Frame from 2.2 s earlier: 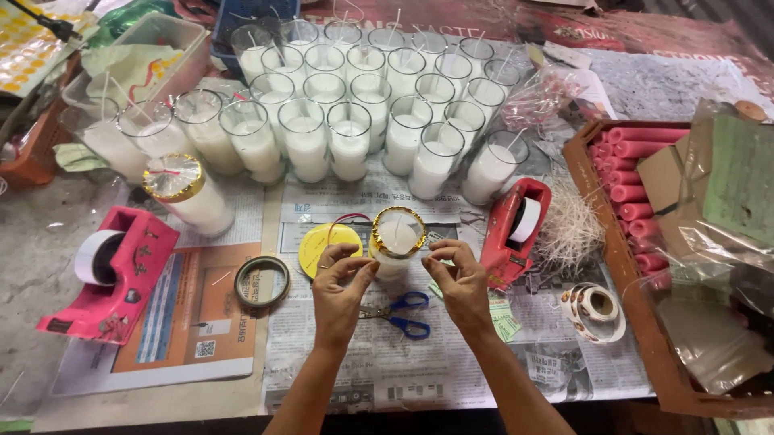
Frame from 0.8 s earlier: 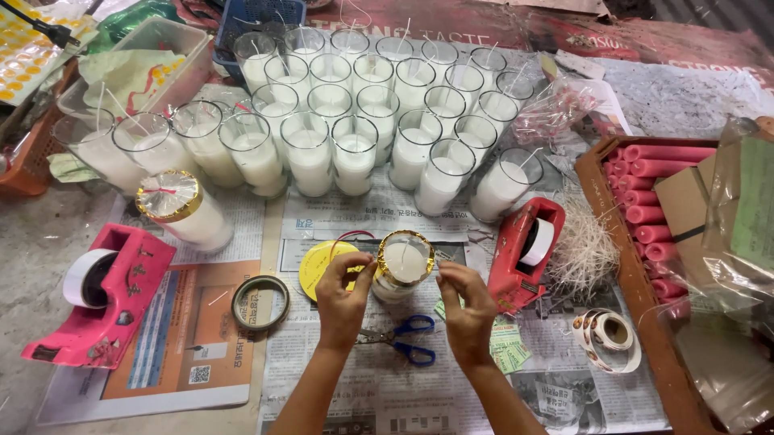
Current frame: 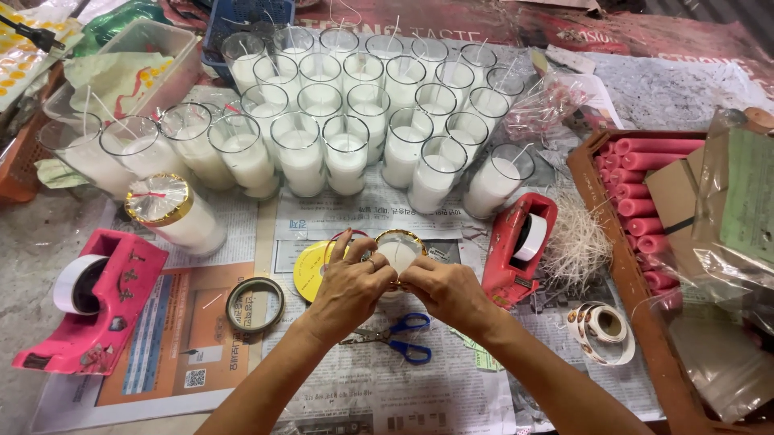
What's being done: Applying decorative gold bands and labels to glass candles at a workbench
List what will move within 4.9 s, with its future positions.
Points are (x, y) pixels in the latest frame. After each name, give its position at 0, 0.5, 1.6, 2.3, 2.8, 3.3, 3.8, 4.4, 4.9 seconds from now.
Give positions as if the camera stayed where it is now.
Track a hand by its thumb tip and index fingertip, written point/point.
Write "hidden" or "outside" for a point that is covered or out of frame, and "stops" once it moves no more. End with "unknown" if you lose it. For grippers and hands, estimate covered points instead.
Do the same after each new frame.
small green paper label: hidden hidden hidden hidden hidden hidden hidden (524, 332) (411, 311)
left hand: (395, 278)/(388, 281) (418, 287)/(404, 281) (383, 247)/(374, 239) (387, 242)/(376, 219) (394, 279)/(381, 274) (410, 275)/(396, 267) (364, 309)/(358, 287) (412, 283)/(381, 246) (401, 273)/(420, 269)
right hand: (405, 282)/(407, 281) (420, 241)/(415, 239) (407, 238)/(410, 240) (430, 241)/(428, 227) (579, 376)/(572, 360) (585, 389)/(578, 381) (500, 340)/(506, 309) (543, 340)/(538, 328) (432, 303)/(438, 304)

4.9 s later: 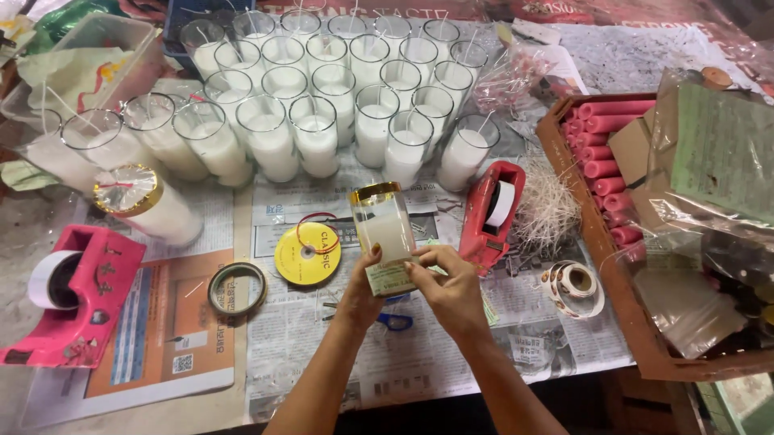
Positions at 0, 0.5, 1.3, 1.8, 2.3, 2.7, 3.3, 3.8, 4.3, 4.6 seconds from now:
glass candle with gold band: (385, 237) (383, 243) (366, 246) (372, 250) (370, 252) (373, 256) (372, 257) (367, 265) (361, 263) (352, 264)
small green paper label: (389, 277) (390, 282) (380, 281) (385, 286) (386, 286) (384, 294) (388, 294) (405, 287) (402, 276) (399, 274)
left hand: (378, 242)/(397, 238) (388, 280)/(381, 238) (382, 286)/(363, 249) (387, 294)/(366, 247) (397, 294)/(364, 248) (404, 306)/(365, 248) (371, 300)/(377, 255) (387, 311)/(376, 261) (391, 303)/(372, 257) (392, 297)/(371, 257)
right hand: (407, 266)/(413, 267) (403, 271)/(410, 275) (500, 240)/(500, 242) (484, 271)/(484, 271) (424, 284)/(432, 294) (399, 292)/(424, 291) (446, 277)/(437, 277) (502, 241)/(498, 241) (481, 270)/(480, 273) (453, 279)/(444, 284)

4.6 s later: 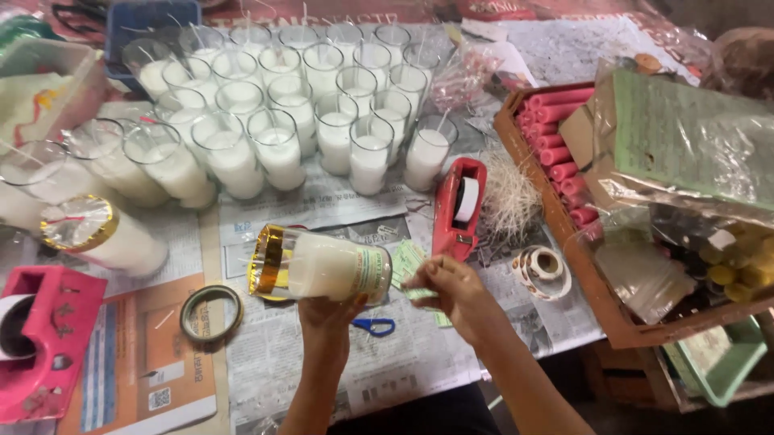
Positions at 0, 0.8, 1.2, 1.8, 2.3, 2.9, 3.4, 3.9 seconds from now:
glass candle with gold band: (324, 267) (308, 270) (305, 270) (351, 237) stops
small green paper label: (371, 272) (367, 261) (356, 270) hidden hidden hidden hidden hidden
roll of round stickers: (544, 268) (544, 268) (544, 268) (544, 268) (549, 257) (561, 251) stops
left hand: (366, 295)/(343, 259) (350, 303)/(334, 280) (348, 288)/(329, 262) (378, 257)/(341, 223) (431, 301)/(428, 292) (517, 273)/(519, 268) (512, 266)/(511, 264) (503, 257)/(507, 254)
right hand: (424, 271)/(417, 277) (360, 292)/(363, 303) (342, 315)/(362, 308) (542, 284)/(543, 279) (519, 271)/(525, 268) (527, 272)/(524, 267) (534, 274)/(529, 268) (508, 271)/(502, 266)

